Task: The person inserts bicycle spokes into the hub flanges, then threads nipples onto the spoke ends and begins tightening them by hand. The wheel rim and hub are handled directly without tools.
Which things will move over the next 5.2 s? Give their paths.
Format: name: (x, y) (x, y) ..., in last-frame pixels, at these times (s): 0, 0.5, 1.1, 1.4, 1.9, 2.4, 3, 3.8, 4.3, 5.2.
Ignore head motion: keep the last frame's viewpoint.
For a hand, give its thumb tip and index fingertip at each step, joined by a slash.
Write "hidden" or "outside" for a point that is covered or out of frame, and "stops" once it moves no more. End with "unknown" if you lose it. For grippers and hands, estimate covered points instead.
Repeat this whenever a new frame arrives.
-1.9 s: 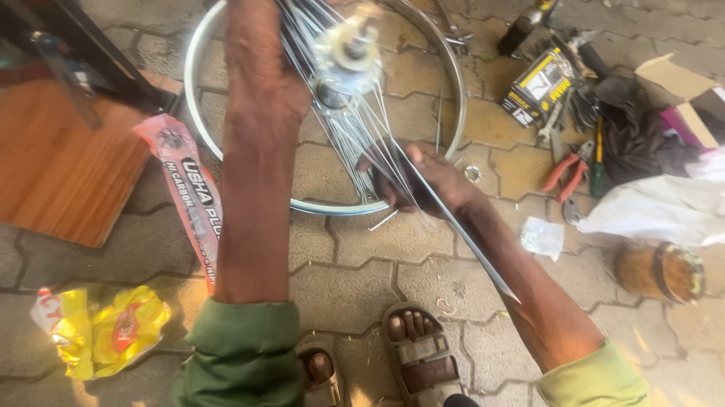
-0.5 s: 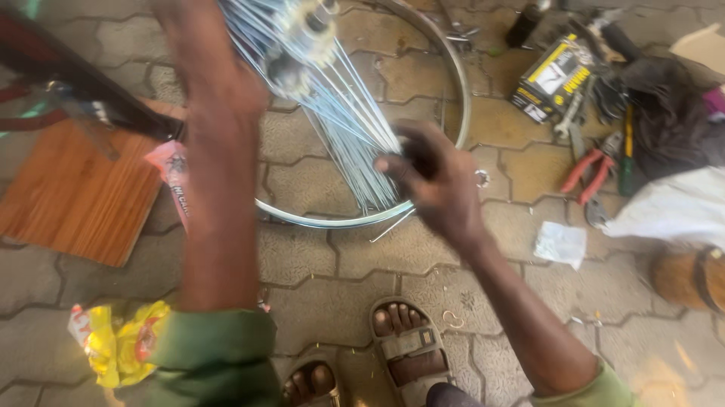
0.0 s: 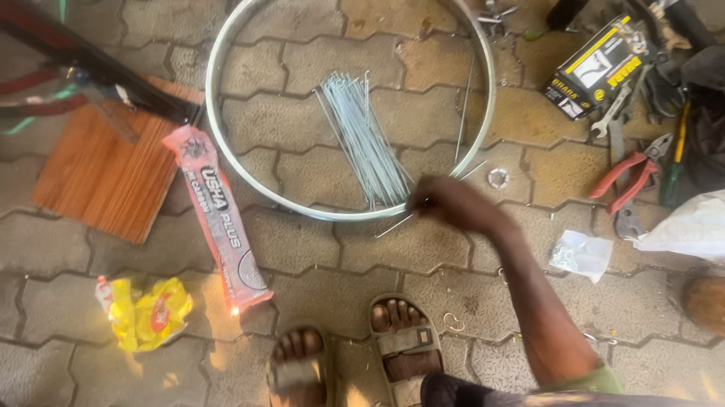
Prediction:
silver wheel hub with spokes: (290, 14) outside (262, 76) (251, 69) (281, 31) (301, 59) (317, 75) (337, 90) (339, 95) (342, 97)
small handful of spokes: hidden hidden hidden (429, 101) (462, 123) outside outside (543, 9) outside outside
single steel spoke: (431, 200) (424, 228) hidden hidden hidden hidden hidden hidden hidden hidden
right hand: (420, 208)/(411, 207) (403, 241)/(391, 235) (374, 116)/(376, 109) (422, 88)/(425, 94) (444, 125)/(440, 113) (528, 14)/(503, 12) outside (497, 16)/(479, 6) outside outside

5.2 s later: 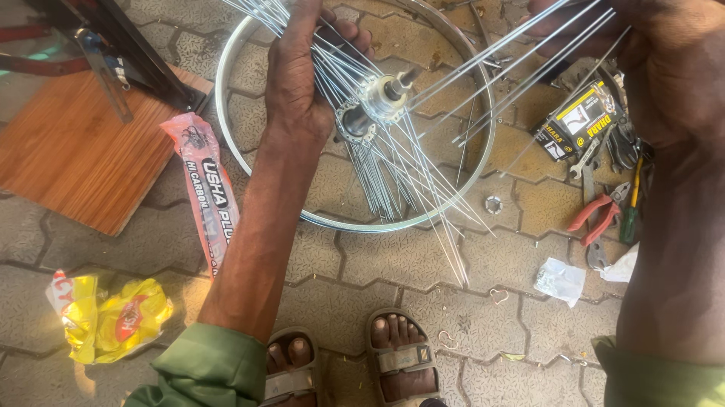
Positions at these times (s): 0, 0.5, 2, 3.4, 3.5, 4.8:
silver wheel hub with spokes: (372, 109) (377, 111) (376, 93) (392, 78) stops
small handful of spokes: (544, 45) (509, 22) (529, 66) (557, 56) (491, 46) hidden
left hand: outside/(330, 21) outside/(337, 18) (301, 3)/(311, 12) (312, 2)/(325, 13) outside/(318, 7) outside/(332, 2)
right hand: (626, 8)/(584, 21) (551, 20)/(532, 20) (513, 92)/(507, 90) (501, 58)/(515, 50) (483, 98)/(478, 98) (463, 120)/(525, 52)

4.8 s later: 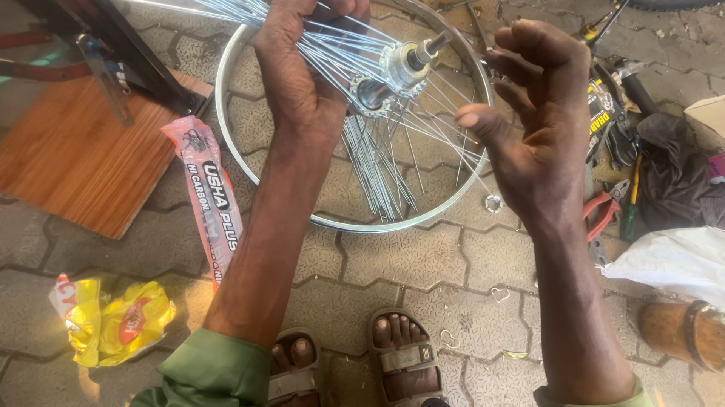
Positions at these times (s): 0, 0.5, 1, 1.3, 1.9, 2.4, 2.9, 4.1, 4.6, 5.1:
silver wheel hub with spokes: (390, 79) (406, 102) (331, 105) (321, 130) (313, 129) (324, 129) (360, 131) (363, 106) stops
large bundle of loose spokes: (375, 167) (375, 167) (375, 167) (375, 167) (357, 127) (410, 123) (460, 132) (504, 185) (609, 126) (673, 97)
pink Usha Plus spoke packet: (210, 197) (210, 197) (210, 197) (210, 197) (210, 197) (210, 197) (210, 197) (197, 147) (363, 75) (453, 110)
left hand: outside/(330, 4) outside outside/(336, 18) (323, 45)/(323, 65) (306, 56)/(304, 75) (325, 56)/(315, 76) (384, 83)/(348, 80) (212, 129)/(202, 121) (383, 25)/(379, 22) (453, 142)/(450, 100)
right hand: (461, 119)/(522, 51) (478, 40)/(395, 55) (345, 184)/(308, 216) (340, 209)/(334, 210) (366, 172)/(374, 150) (415, 150)/(417, 144) (467, 146)/(479, 138) (467, 214)/(469, 205) (607, 118)/(618, 97) (701, 92)/(722, 73)

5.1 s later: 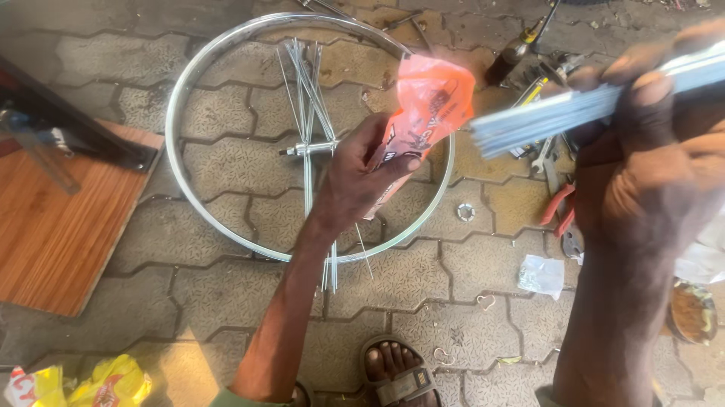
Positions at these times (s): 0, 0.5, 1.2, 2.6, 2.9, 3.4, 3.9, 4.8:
large bundle of loose spokes: (612, 104) (545, 55) (495, 77) hidden hidden hidden hidden hidden
pink Usha Plus spoke packet: (410, 133) (407, 128) (402, 135) (417, 140) (502, 134) (586, 179) (591, 192) (591, 192)
small clear plastic bag: (542, 276) (542, 276) (542, 276) (542, 276) (542, 276) (542, 276) (530, 267) (440, 233)
left hand: (416, 163)/(407, 121) (418, 163)/(408, 111) (398, 115)/(431, 139) (415, 123)/(425, 105) (372, 106)/(369, 96) (348, 204)/(289, 177) (319, 210)/(286, 172) (409, 209)/(432, 230)
right hand: (635, 99)/(651, 80) (499, 66)/(530, 38) (456, 98)/(472, 62) (356, 189)/(377, 145) (479, 142)/(476, 152) (581, 211)/(607, 194) (505, 275)/(530, 266) (451, 245)/(447, 238)

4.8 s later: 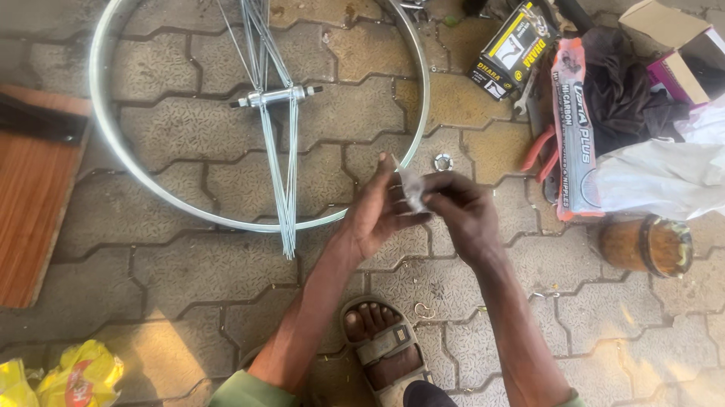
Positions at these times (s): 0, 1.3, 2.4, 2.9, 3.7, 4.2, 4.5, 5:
silver wheel hub with spokes: (276, 96) (276, 96) (276, 96) (282, 95) (241, 77) (257, 67) (251, 68) (257, 64)
small clear plastic bag: (412, 190) (403, 172) (427, 237) (423, 247) (586, 66) stops
handful of silver spoke nipples: hidden (391, 202) (475, 202) stops
left hand: (383, 165)/(410, 184) (406, 167)/(388, 162) (346, 158)/(346, 154) (312, 149)/(281, 142) (296, 131)/(303, 126) (296, 115)/(311, 119) (293, 107)/(292, 93) (290, 104)/(291, 96)
right hand: (430, 200)/(425, 192) (410, 183)/(389, 169) (470, 203)/(472, 194) (417, 237)/(417, 223) (311, 201)/(313, 170) (330, 179)/(321, 143) (318, 173)/(314, 147) (321, 184)/(308, 169)

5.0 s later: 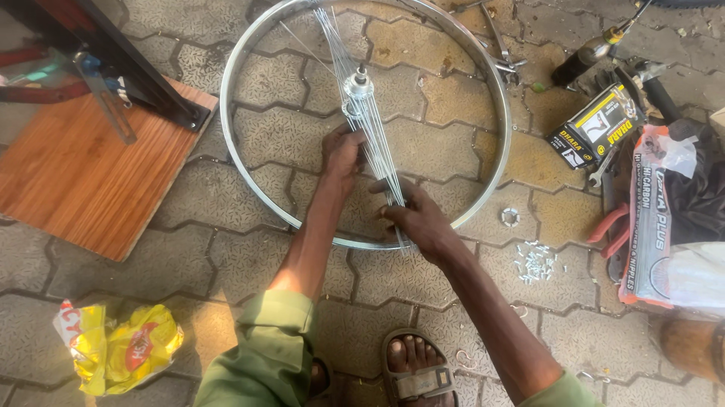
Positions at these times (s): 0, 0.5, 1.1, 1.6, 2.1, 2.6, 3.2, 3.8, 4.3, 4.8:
left hand: (368, 133)/(370, 126) (326, 138)/(323, 136) (376, 116)/(383, 118) (376, 120)/(374, 121) (360, 119)/(354, 117) (371, 131)/(348, 115) (333, 120)/(342, 117) (371, 138)/(370, 148) (366, 126)/(373, 147) (382, 148)/(374, 150)
right hand: (384, 212)/(374, 194) (389, 198)/(378, 187) (409, 188)/(429, 176) (375, 206)/(374, 184) (390, 190)/(382, 173) (391, 187)/(382, 171) (391, 194)/(395, 174) (382, 207)/(387, 194) (450, 214)/(488, 196) (449, 215)/(477, 202)

